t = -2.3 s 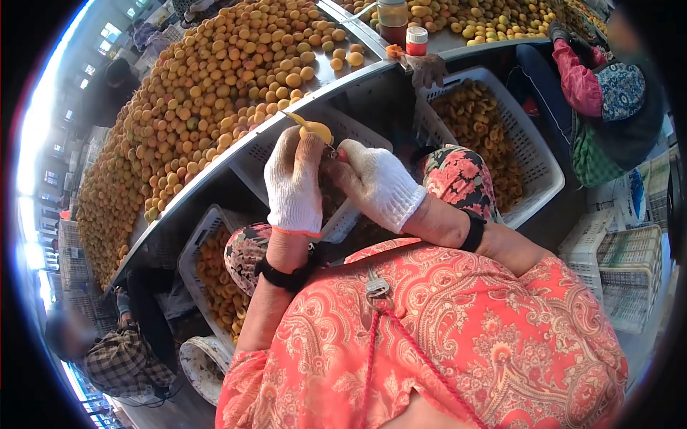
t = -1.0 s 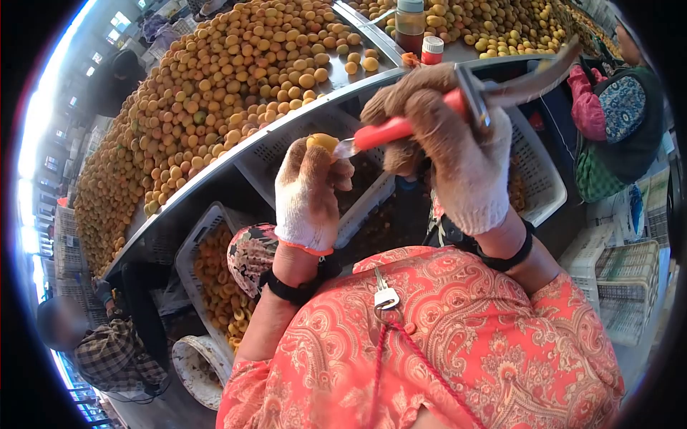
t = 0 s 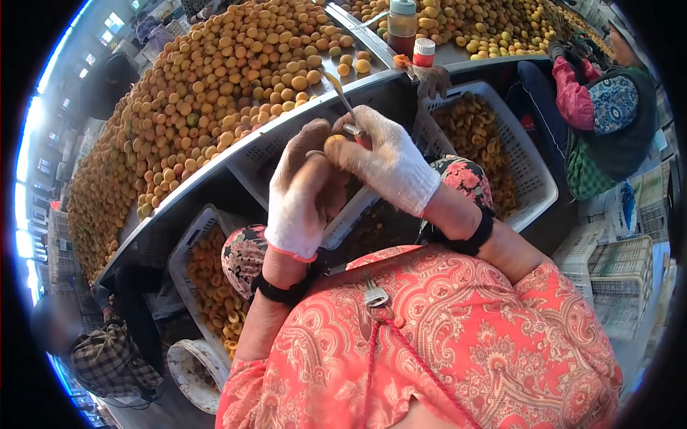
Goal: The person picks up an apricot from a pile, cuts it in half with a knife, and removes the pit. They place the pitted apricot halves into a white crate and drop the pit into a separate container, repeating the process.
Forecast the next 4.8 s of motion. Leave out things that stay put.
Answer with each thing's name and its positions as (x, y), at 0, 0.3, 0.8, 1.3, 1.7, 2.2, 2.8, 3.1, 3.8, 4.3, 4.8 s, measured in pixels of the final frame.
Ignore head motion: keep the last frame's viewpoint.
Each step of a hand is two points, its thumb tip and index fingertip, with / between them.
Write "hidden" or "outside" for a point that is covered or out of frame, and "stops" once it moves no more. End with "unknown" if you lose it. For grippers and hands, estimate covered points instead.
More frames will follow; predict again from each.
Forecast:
red-handled curved knife: (353, 124) (345, 148) (362, 131) (383, 105) (412, 84) (420, 92) (410, 97) (337, 151) (367, 161) (404, 112) (526, 59)
yellow-orange apricot: (335, 145) (333, 161) (342, 163) (322, 160) (349, 157) (356, 158) (332, 170) (330, 176) (190, 262) hidden hidden
left hand: (330, 161)/(331, 136) (324, 151)/(342, 157) (326, 153)/(345, 147) (312, 151)/(328, 148) (358, 166)/(361, 141) (368, 170)/(366, 145) (315, 145)/(335, 157) (293, 140)/(327, 150) (178, 247)/(176, 246) (284, 90)/(284, 76) (320, 72)/(311, 63)
right hand: (332, 147)/(339, 132) (343, 169)/(338, 140) (355, 143)/(352, 133) (351, 108)/(350, 115) (395, 41)/(384, 66) (409, 47)/(401, 84) (405, 63)/(401, 83) (331, 168)/(329, 156) (358, 175)/(369, 168) (405, 125)/(411, 121) (516, 67)/(517, 69)

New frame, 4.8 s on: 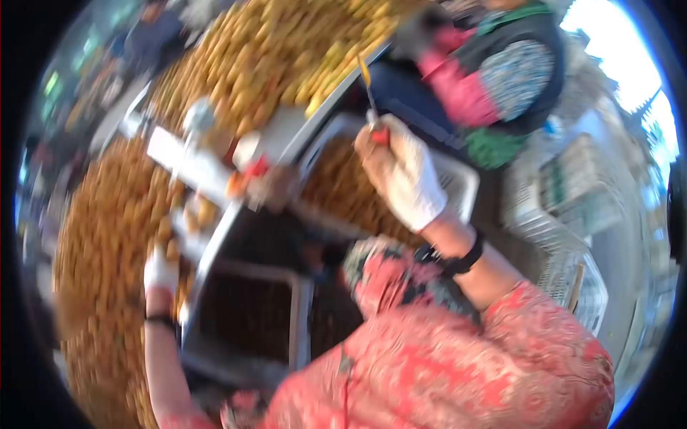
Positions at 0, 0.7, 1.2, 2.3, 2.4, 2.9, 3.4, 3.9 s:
red-handled curved knife: (375, 120) (266, 401) (264, 408) (258, 413) (261, 415) (254, 396) (247, 387) (244, 370)
orange apricot with red blush: hidden (228, 420) outside outside outside (225, 411) (226, 386) (228, 369)
left hand: (177, 246)/(165, 237) outside/(213, 402) outside/(228, 426) outside/(220, 428) outside/(211, 421) (200, 425)/(225, 399) (210, 396)/(216, 378) (203, 376)/(220, 360)
right hand: (365, 146)/(368, 146) (285, 417)/(289, 402) (276, 424)/(271, 402) (279, 423)/(261, 404) (278, 425)/(266, 408) (268, 408)/(266, 391) (261, 397)/(259, 381) (260, 387)/(248, 365)

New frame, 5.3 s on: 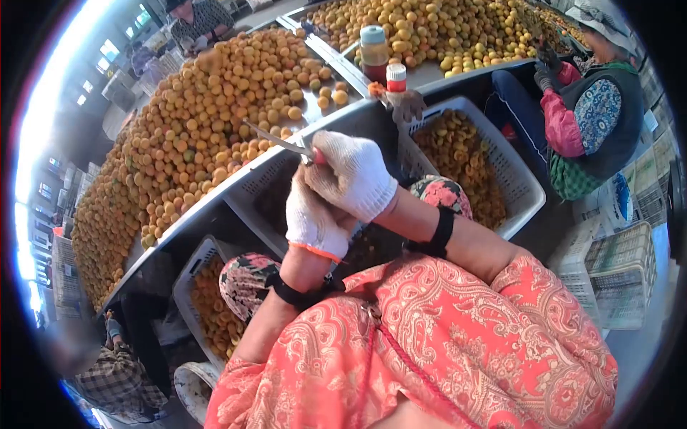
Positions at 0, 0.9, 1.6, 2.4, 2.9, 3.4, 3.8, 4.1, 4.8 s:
red-handled curved knife: (305, 153) (314, 180) (317, 168) (316, 204) (308, 169) (386, 124) (373, 129) (388, 112) (379, 105)
orange apricot with red blush: hidden hidden hidden hidden (320, 207) (314, 197) (326, 195) (326, 192) (336, 172)
left hand: (300, 161)/(328, 158) (314, 176)/(347, 187) (318, 161)/(346, 170) (333, 183)/(346, 210) (305, 164)/(325, 165) (293, 175)/(332, 177) (315, 177)/(332, 183) (338, 187)/(338, 176) (342, 178)/(334, 156)
right hand: (307, 169)/(321, 160) (321, 188)/(332, 181) (327, 177)/(332, 163) (322, 203)/(324, 192) (307, 181)/(316, 173) (346, 137)/(341, 139) (327, 142)/(327, 151) (348, 115)/(343, 135) (346, 110)/(349, 123)

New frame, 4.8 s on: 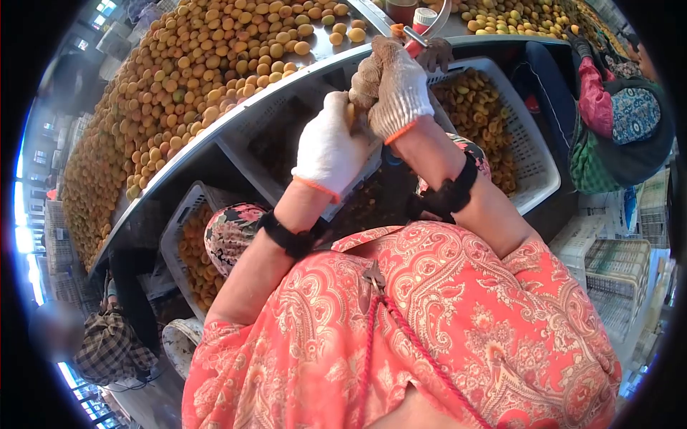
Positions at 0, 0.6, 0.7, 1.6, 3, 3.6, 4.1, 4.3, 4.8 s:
red-handled curved knife: (416, 41) (401, 43) (400, 42) (314, 157) (314, 106) (333, 108) (348, 143) (357, 139) (357, 116)
orange apricot with red blush: (350, 114) (336, 140) (335, 143) hidden (263, 137) (171, 251) hidden hidden hidden
left hand: (357, 122)/(349, 95) (318, 103)/(342, 112) (319, 105)/(345, 114) (297, 102)/(319, 100) (232, 110)/(276, 101) (161, 231)/(162, 230) (268, 56)/(271, 43) (280, 43)/(285, 27) (288, 42)/(294, 30)
right hand: (373, 40)/(375, 55) (360, 37)/(373, 75) (359, 40)/(373, 77) (328, 146)/(312, 107) (290, 128)/(294, 119) (319, 128)/(326, 128) (353, 155)/(358, 154) (359, 149)/(366, 150) (359, 124)/(360, 129)

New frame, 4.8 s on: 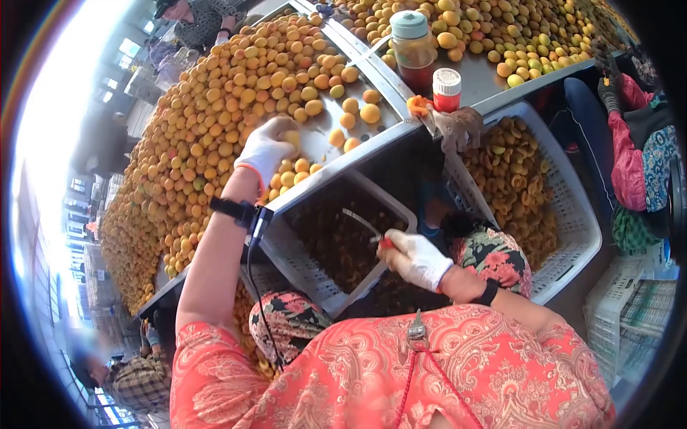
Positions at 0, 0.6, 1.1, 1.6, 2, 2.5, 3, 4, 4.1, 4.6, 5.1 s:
red-handled curved knife: (380, 239) (332, 322) (312, 341) (322, 321) (326, 301) (331, 304) (326, 318) (302, 326) (297, 344) (321, 355) (368, 376)
pale yellow apricot: (290, 140) (285, 310) (259, 334) (269, 319) (276, 298) (291, 278) (311, 326) hidden hidden (288, 339) (306, 318)
left hand: (293, 151)/(297, 131) (299, 333)/(282, 284) (270, 353)/(257, 308) (272, 335)/(260, 289) (262, 305)/(283, 278) (301, 288)/(293, 263) (316, 324)/(325, 298) (311, 284)/(344, 273) (303, 270)/(338, 261) (266, 333)/(296, 310) (296, 310)/(306, 293)
right hand: (382, 251)/(384, 251) (335, 345)/(349, 334) (317, 361)/(330, 349) (328, 338)/(339, 328) (323, 321)/(339, 307) (326, 319)/(339, 310) (321, 338)/(334, 327) (313, 338)/(327, 326) (312, 351)/(319, 341) (299, 368)/(305, 345) (293, 361)/(299, 352)

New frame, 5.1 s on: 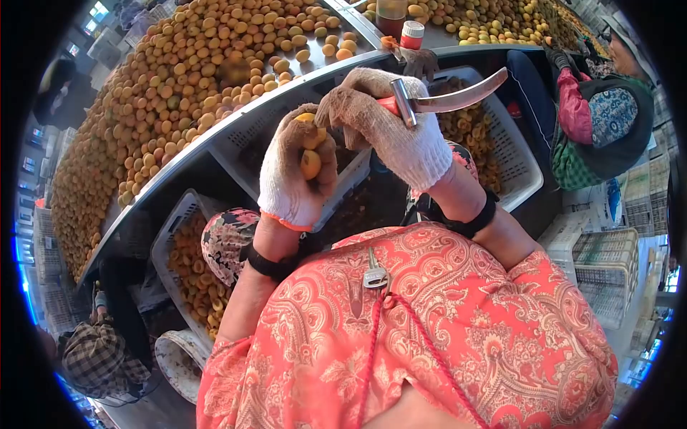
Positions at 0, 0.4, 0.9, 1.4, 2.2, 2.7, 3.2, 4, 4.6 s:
red-handled curved knife: (406, 105) (403, 91) (331, 142) (300, 157) (326, 127) (322, 141) (343, 134) (367, 119) (369, 100)
pale yellow apricot: (309, 142) (307, 149) (299, 163) (272, 142) (298, 135) (283, 172) hidden hidden hidden
left hand: (306, 124)/(314, 115) (294, 123)/(316, 138) (277, 126)/(300, 133) (245, 130)/(268, 126) (292, 143)/(287, 142) (269, 150)/(285, 147) (119, 260)/(118, 257) (357, 52)/(356, 51) (339, 93)/(336, 66)
right hand: (335, 99)/(334, 107) (366, 76)/(356, 106) (301, 142)/(292, 120) (290, 157)/(284, 131) (301, 137)/(313, 126) (286, 163)/(278, 150) (305, 153)/(307, 156) (355, 122)/(361, 133) (368, 114)/(366, 117)

